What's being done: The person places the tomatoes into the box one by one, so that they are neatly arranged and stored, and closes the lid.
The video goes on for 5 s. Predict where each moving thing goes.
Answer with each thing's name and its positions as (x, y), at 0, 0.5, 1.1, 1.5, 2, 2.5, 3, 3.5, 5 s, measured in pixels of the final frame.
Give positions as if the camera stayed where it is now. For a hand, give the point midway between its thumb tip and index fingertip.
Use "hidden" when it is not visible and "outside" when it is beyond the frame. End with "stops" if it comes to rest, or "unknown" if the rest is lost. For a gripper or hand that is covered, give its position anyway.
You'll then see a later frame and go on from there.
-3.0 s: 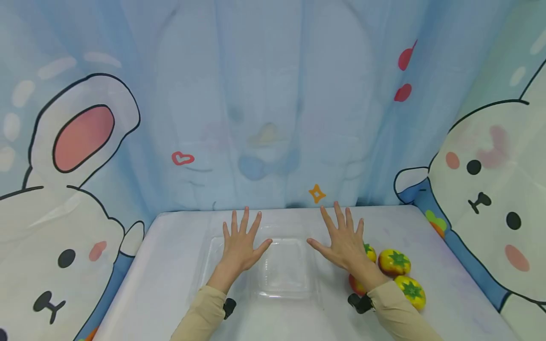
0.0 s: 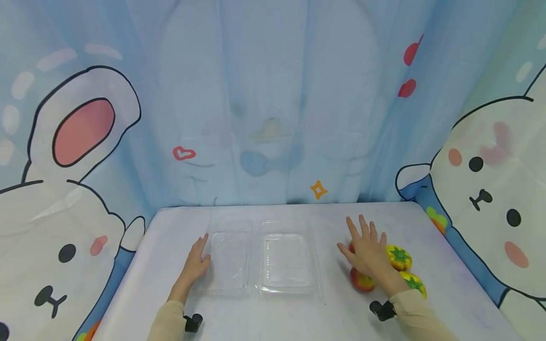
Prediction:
red-yellow tomato: (356, 249) (356, 249) (356, 249) (356, 249) (360, 248) (359, 248) (349, 236) (327, 223) (274, 240)
right hand: (356, 231) (373, 231) (373, 235) (370, 238) (370, 243) (370, 241) (361, 229) (340, 214) (287, 234)

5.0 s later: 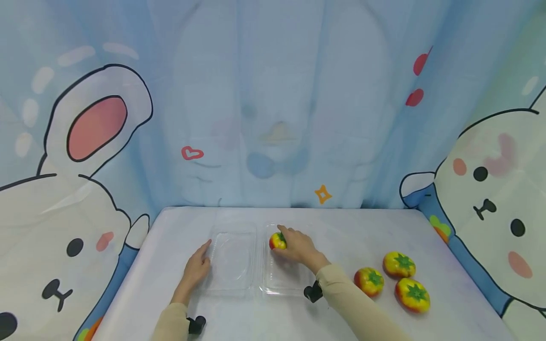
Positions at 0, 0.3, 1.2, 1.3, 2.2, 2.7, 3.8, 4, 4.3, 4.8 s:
red-yellow tomato: (399, 265) (399, 265) (399, 265) (399, 265) (399, 265) (399, 265) (401, 261) (400, 261) (400, 260) (394, 252)
right hand: (291, 236) (290, 238) (291, 235) (296, 232) (352, 232) (401, 250) (412, 258) (412, 258) (412, 259) (405, 252)

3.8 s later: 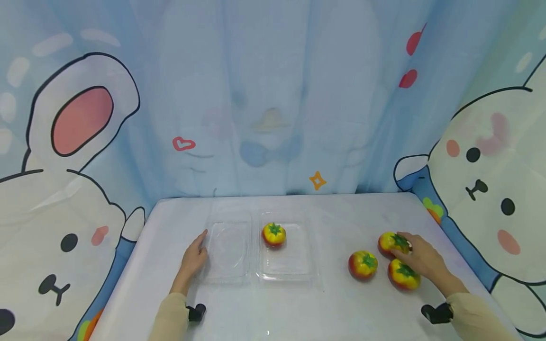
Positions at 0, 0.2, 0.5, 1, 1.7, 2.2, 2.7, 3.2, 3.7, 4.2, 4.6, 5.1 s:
red-yellow tomato: (393, 245) (393, 245) (392, 244) (387, 237) (361, 226) (331, 224) (299, 234) (282, 249) (275, 259) stops
right hand: (405, 242) (405, 241) (405, 242) (399, 236) (373, 224) (345, 222) (315, 231) (297, 245) (291, 255) (290, 255) (293, 253) (318, 234)

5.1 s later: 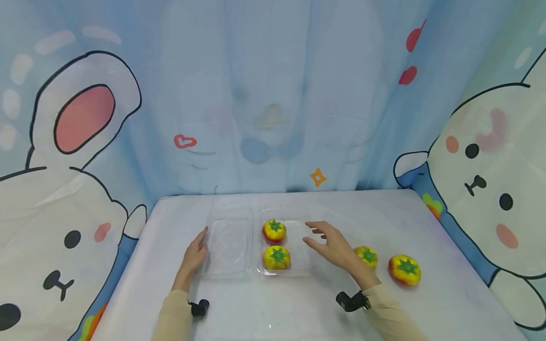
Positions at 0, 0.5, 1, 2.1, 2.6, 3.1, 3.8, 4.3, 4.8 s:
red-yellow tomato: (404, 270) (404, 270) (404, 270) (402, 260) (372, 234) (333, 222) (303, 227) (299, 229) (297, 231)
right hand: (319, 230) (396, 236) (416, 256) (412, 254) (384, 230) (347, 217) (318, 223) (314, 225) (311, 227)

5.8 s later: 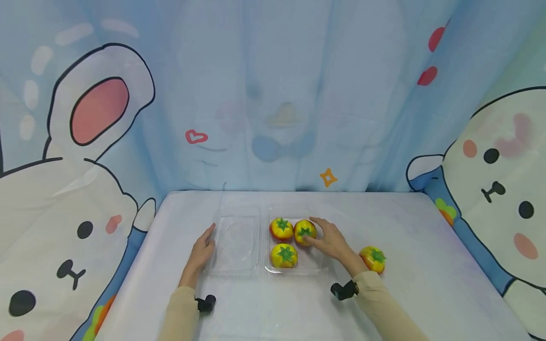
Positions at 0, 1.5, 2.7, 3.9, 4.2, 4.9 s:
red-yellow tomato: (372, 260) (372, 260) (370, 257) (352, 242) (340, 244) (318, 243)
right hand: (321, 225) (392, 250) (380, 251) (364, 236) (352, 237) (332, 236)

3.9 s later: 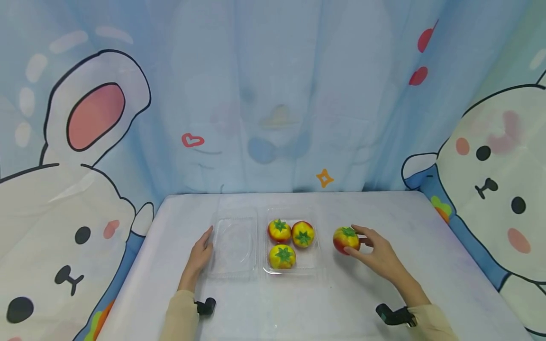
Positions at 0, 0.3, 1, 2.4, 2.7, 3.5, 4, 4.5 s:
red-yellow tomato: (346, 241) (335, 242) (315, 241) (306, 248) stops
right hand: (360, 235) (349, 236) (329, 236) (319, 244) (320, 245) (320, 243) stops

